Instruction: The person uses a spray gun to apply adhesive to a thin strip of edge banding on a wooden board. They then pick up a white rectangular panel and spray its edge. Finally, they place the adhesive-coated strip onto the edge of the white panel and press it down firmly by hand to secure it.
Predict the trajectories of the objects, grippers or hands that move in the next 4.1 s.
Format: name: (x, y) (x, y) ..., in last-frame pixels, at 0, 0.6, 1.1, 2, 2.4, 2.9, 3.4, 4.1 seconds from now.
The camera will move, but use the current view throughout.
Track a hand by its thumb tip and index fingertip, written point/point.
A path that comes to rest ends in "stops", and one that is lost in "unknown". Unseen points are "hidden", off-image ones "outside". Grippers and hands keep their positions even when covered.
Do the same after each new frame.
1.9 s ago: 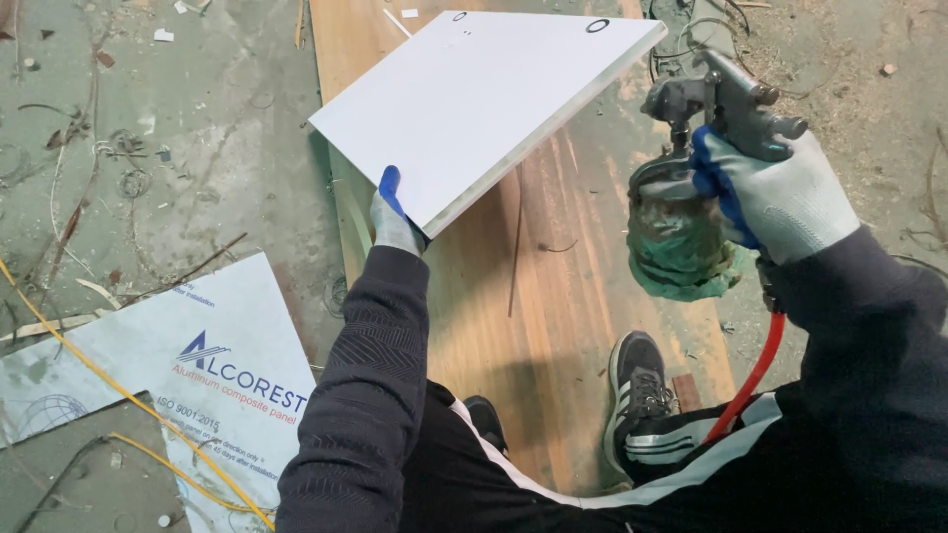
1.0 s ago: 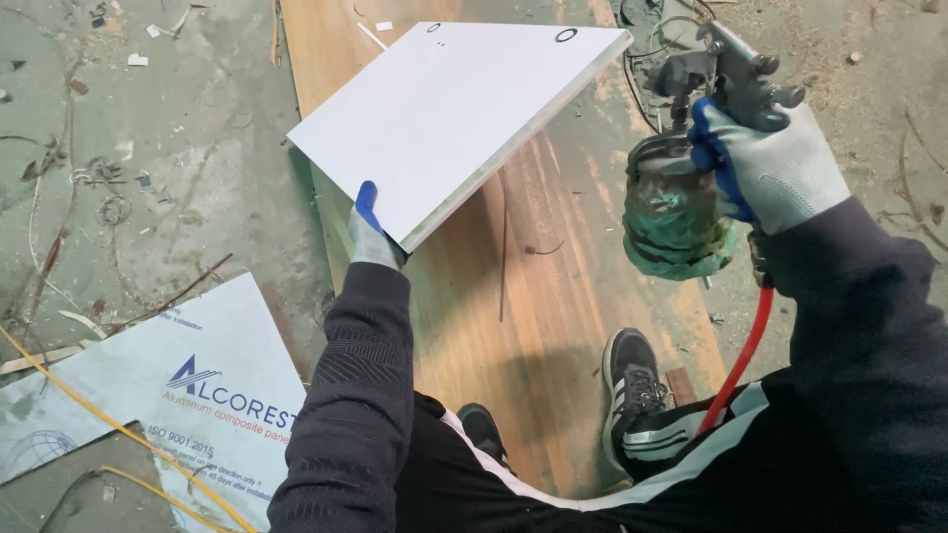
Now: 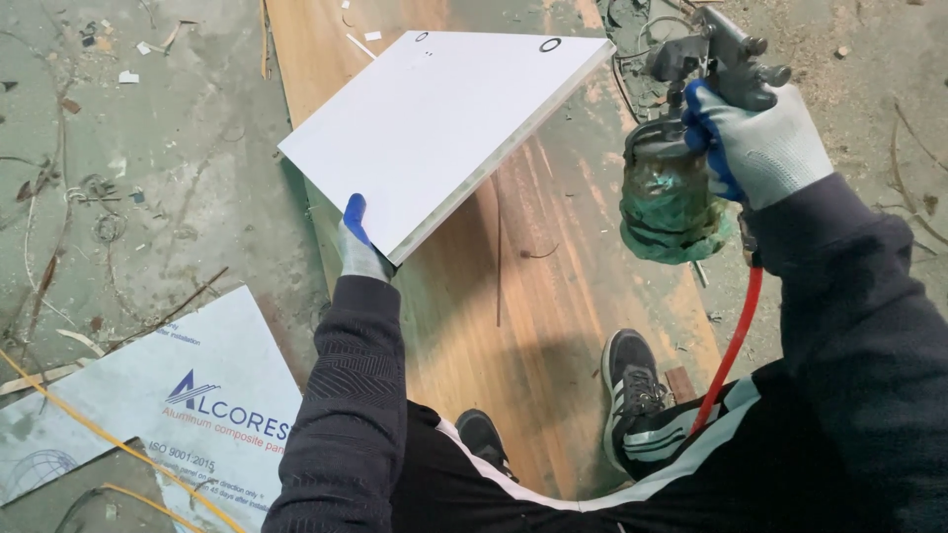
white rectangular panel: (434, 127) (435, 128) (445, 116) (446, 116) (446, 117) (448, 116) (449, 116) (414, 123)
spray gun with green cup and red hose: (684, 141) (674, 143) (548, 256) (525, 288) (522, 290) (527, 288) (546, 268) (580, 198)
left hand: (362, 196)/(375, 199) (361, 195)/(378, 197) (371, 187)/(389, 187) (377, 181)/(383, 191) (377, 176)/(385, 189) (379, 176)/(386, 194) (376, 176)/(386, 192) (355, 167)/(374, 169)
right hand: (692, 79)/(692, 116) (678, 89)/(666, 118) (549, 242)/(526, 177) (512, 275)/(518, 276) (506, 279)/(513, 280) (511, 277)/(515, 273) (530, 260)/(538, 262) (581, 178)/(571, 171)

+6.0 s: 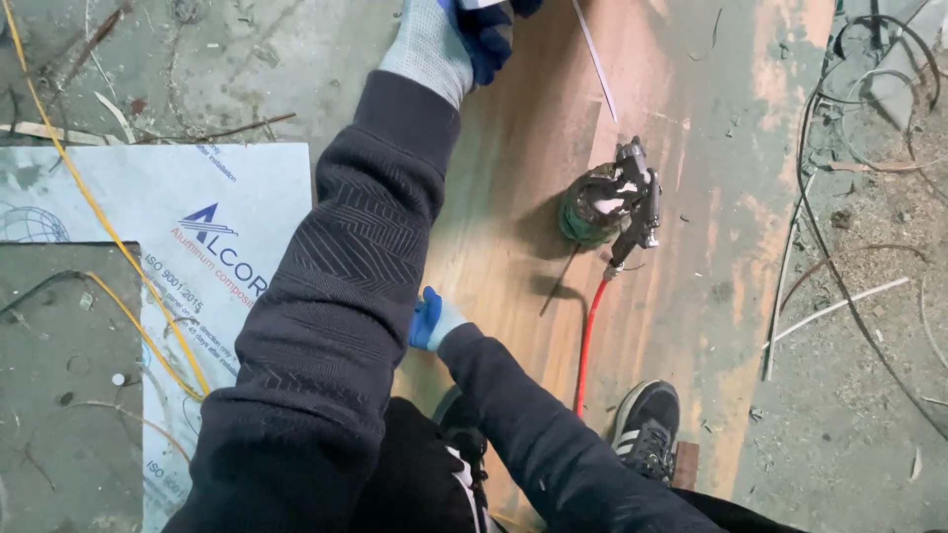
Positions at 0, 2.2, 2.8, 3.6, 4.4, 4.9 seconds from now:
white rectangular panel: (481, 4) outside hidden hidden hidden outside
right hand: (421, 285)/(398, 293) outside outside unknown

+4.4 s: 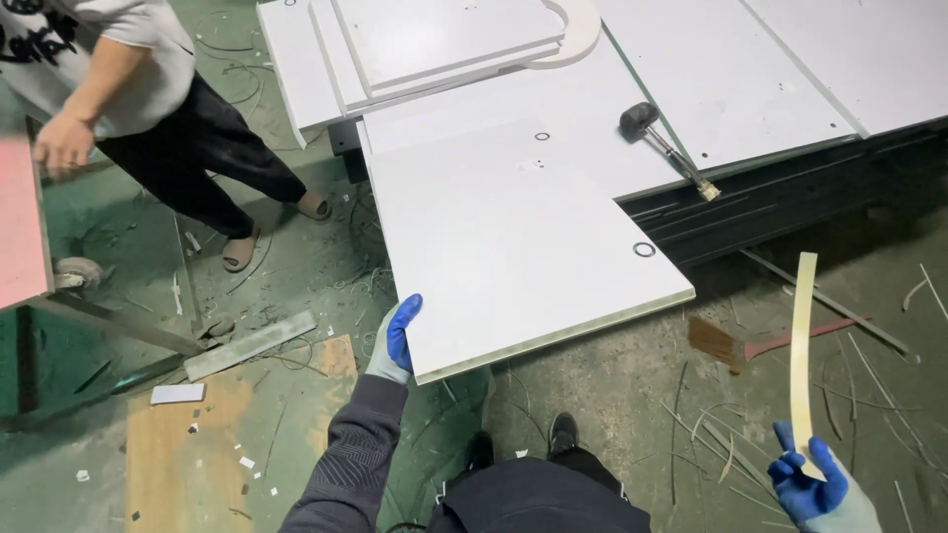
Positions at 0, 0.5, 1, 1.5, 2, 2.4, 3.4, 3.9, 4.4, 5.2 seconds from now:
white rectangular panel: (511, 237) (525, 227) (516, 198) (504, 198) (506, 199) (521, 186) stops
thin cream edge banding strip: (800, 360) (730, 216) (663, 202) (638, 192) (599, 187) (575, 206) (615, 133) (679, 96) (644, 106) (651, 139)
left hand: (419, 300)/(433, 289) (475, 290)/(477, 297) (470, 253)/(464, 271) (454, 249)/(444, 271) (465, 260)/(444, 272) (464, 234)/(440, 223) (611, 229)/(591, 211) (656, 188)/(644, 175) (664, 191)/(646, 172) (610, 184)/(601, 180)
right hand: (809, 440)/(789, 430) (778, 288)/(750, 288) (718, 242)/(693, 248) (693, 225)/(671, 232) (651, 229)/(640, 230) (630, 247)/(616, 247) (591, 201)/(580, 207) (642, 167)/(634, 173) (645, 163)/(641, 171) (652, 158)/(613, 192)

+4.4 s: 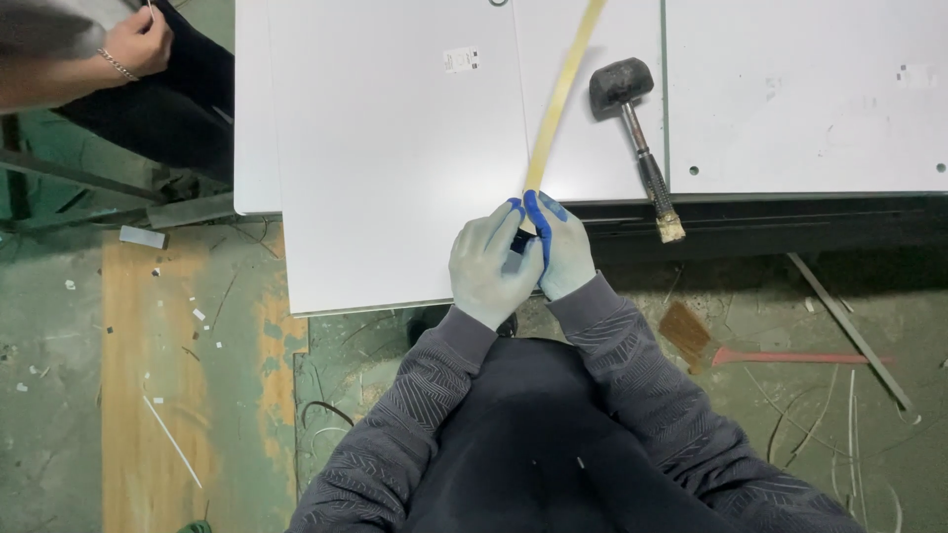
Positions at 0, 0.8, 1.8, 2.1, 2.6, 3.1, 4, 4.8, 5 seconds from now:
thin cream edge banding strip: (558, 101) (567, 149) (419, 280) (375, 300) (431, 322) (556, 319) (496, 306) (432, 294) (432, 296)
left hand: (544, 239)/(524, 208) (462, 215)/(458, 202) (217, 282)/(248, 269) (186, 261)/(221, 249) (253, 232)/(282, 237) (392, 209)/(414, 220) (335, 304)/(339, 308) (305, 298)/(298, 296) (308, 301)/(302, 300)
right hand: (529, 192)/(525, 200) (564, 176)/(521, 196) (523, 200)/(549, 113) (514, 197)/(527, 140) (587, 292)/(598, 271) (717, 312)/(745, 290) (621, 249)/(635, 234) (552, 278)/(570, 273) (556, 285)/(574, 283)

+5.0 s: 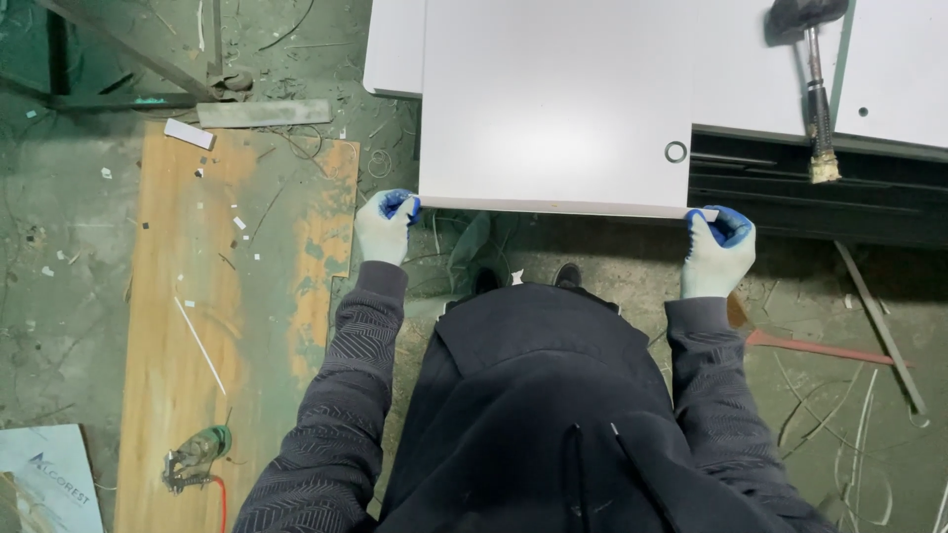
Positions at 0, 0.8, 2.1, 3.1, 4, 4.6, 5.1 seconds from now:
left hand: (415, 198)/(410, 196) (417, 197)/(411, 195) (413, 198)/(409, 197) (413, 199)/(409, 196) (413, 199)/(406, 196) (413, 200)/(383, 164) (425, 206)/(426, 197)
right hand: (692, 211)/(715, 210) (690, 213)/(716, 212) (683, 220)/(708, 217) (683, 223)/(700, 220) stops

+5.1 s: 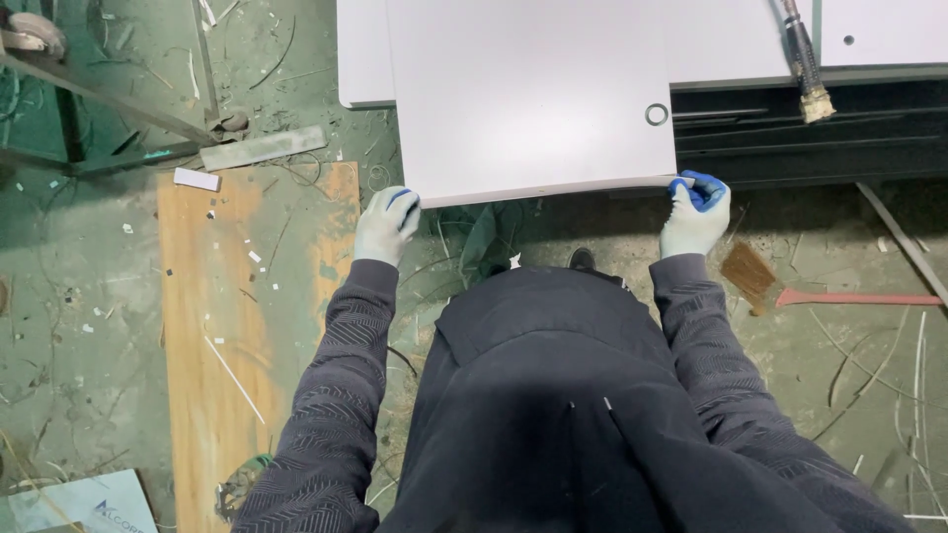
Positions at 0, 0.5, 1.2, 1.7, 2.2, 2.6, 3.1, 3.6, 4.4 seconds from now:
left hand: (418, 207)/(416, 197) (418, 204)/(416, 199) (481, 202)/(478, 182) (482, 201)/(479, 189) (475, 201)/(467, 189) (472, 209)/(480, 146) (547, 208)/(545, 174) (552, 193)/(545, 172) (575, 192)/(568, 173)
right hand: (676, 183)/(696, 180) (676, 182)/(695, 179) (678, 182)/(697, 177) (679, 182)/(697, 177) (676, 181)/(695, 177) (669, 179)/(687, 175) (666, 181)/(684, 175) (663, 180)/(679, 175) (658, 184)/(676, 176)

